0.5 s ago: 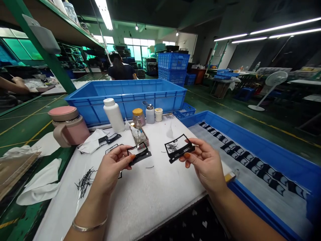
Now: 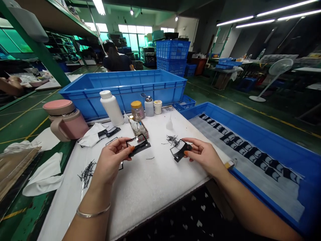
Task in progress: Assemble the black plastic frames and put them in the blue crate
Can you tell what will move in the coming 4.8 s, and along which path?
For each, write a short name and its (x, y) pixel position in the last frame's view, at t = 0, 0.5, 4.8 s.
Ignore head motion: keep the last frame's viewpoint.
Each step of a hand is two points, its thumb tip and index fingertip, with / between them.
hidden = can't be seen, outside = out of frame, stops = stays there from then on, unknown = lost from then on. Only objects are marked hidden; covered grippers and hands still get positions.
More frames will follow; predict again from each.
right hand: (185, 153)/(183, 139) (188, 150)/(198, 159) (188, 129)/(187, 128)

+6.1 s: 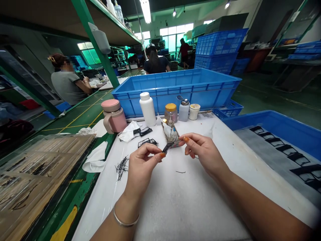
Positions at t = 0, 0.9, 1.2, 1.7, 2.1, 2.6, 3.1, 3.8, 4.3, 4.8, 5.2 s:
black plastic frame: (172, 145) (177, 157) (178, 157) (179, 157) (174, 149) (171, 156) (176, 159) (176, 159) (174, 148) stops
left hand: (165, 153)/(160, 153) (176, 159)/(176, 156) (175, 159)/(176, 158) (175, 160)/(177, 158) (167, 155)/(171, 150) (165, 160)/(169, 154) (166, 164)/(169, 163) (165, 163)/(168, 163) (165, 152)/(161, 151) (166, 151)/(163, 152) (167, 151)/(171, 152)
right hand: (183, 137)/(179, 141) (182, 152)/(186, 163) (182, 152)/(186, 162) (182, 151)/(185, 160) (178, 154)/(176, 149) (181, 155)/(177, 155) (183, 156)/(179, 157) (183, 157)/(178, 158) (175, 157)/(173, 153) (176, 155)/(174, 152) (179, 153)/(174, 147)

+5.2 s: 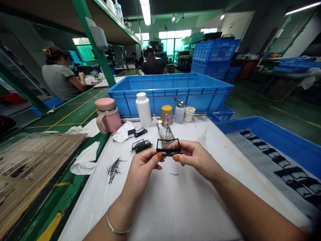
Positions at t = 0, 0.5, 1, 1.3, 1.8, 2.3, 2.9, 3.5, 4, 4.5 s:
black plastic frame: (169, 147) (158, 142) (156, 139) (160, 140) (164, 143) (165, 145) (165, 145) (166, 145) (166, 146) (169, 155)
translucent glue squeeze bottle: (202, 138) (202, 137) (214, 119) (203, 140) (195, 156) (194, 158) (194, 158) (194, 159) (200, 157) (201, 149)
left hand: (162, 153)/(165, 154) (152, 146)/(157, 150) (150, 146)/(154, 149) (153, 150)/(158, 151) (156, 152)/(162, 153) (158, 154)/(163, 154) (159, 153)/(163, 153) (159, 154)/(164, 154) (160, 155)/(165, 156) (161, 159)/(165, 161)
right hand: (174, 155)/(169, 148) (201, 139)/(202, 136) (212, 120)/(208, 117) (199, 144)/(199, 131) (187, 159)/(188, 150) (185, 161)/(186, 151) (185, 162)/(184, 153) (186, 163)/(184, 153) (189, 160)/(190, 150) (192, 154)/(191, 147)

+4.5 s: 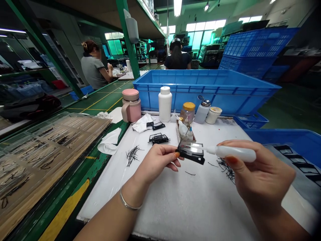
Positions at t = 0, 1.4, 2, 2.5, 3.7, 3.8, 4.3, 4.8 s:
black plastic frame: (191, 152) (193, 152) (189, 145) (185, 139) stops
translucent glue squeeze bottle: (233, 153) (222, 159) (227, 162) (233, 160) stops
left hand: (184, 154)/(185, 158) (183, 154)/(186, 159) (181, 150)/(183, 154) (175, 146)/(179, 148) stops
right hand: (222, 156)/(224, 149) (213, 160)/(216, 152) (218, 162)/(221, 154) (223, 161)/(226, 152) (220, 159)/(224, 150) (220, 159)/(226, 150) (221, 160)/(225, 150) (218, 160)/(224, 151)

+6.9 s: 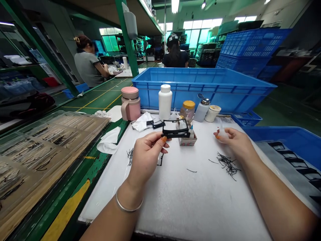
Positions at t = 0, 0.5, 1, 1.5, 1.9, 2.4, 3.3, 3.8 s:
black plastic frame: (176, 129) (169, 126) (170, 126) (183, 137) (184, 138) (183, 137) (183, 138) (174, 132)
thin metal pick: hidden hidden (198, 128) (199, 136) (200, 136) (204, 136) (206, 136) (209, 129)
left hand: (169, 137)/(171, 136) (162, 134)/(165, 130) (163, 135)/(167, 133) (174, 142)/(178, 142) (175, 143)/(179, 145) (175, 144)/(178, 141) (175, 144)/(178, 141) (168, 138)/(170, 136)
right hand: (216, 136)/(218, 131) (219, 126)/(226, 118) (205, 125)/(204, 125) (212, 134)/(209, 131) (212, 133)/(210, 131) (218, 132)/(216, 129) (221, 130)/(220, 128) (227, 124)/(224, 123)

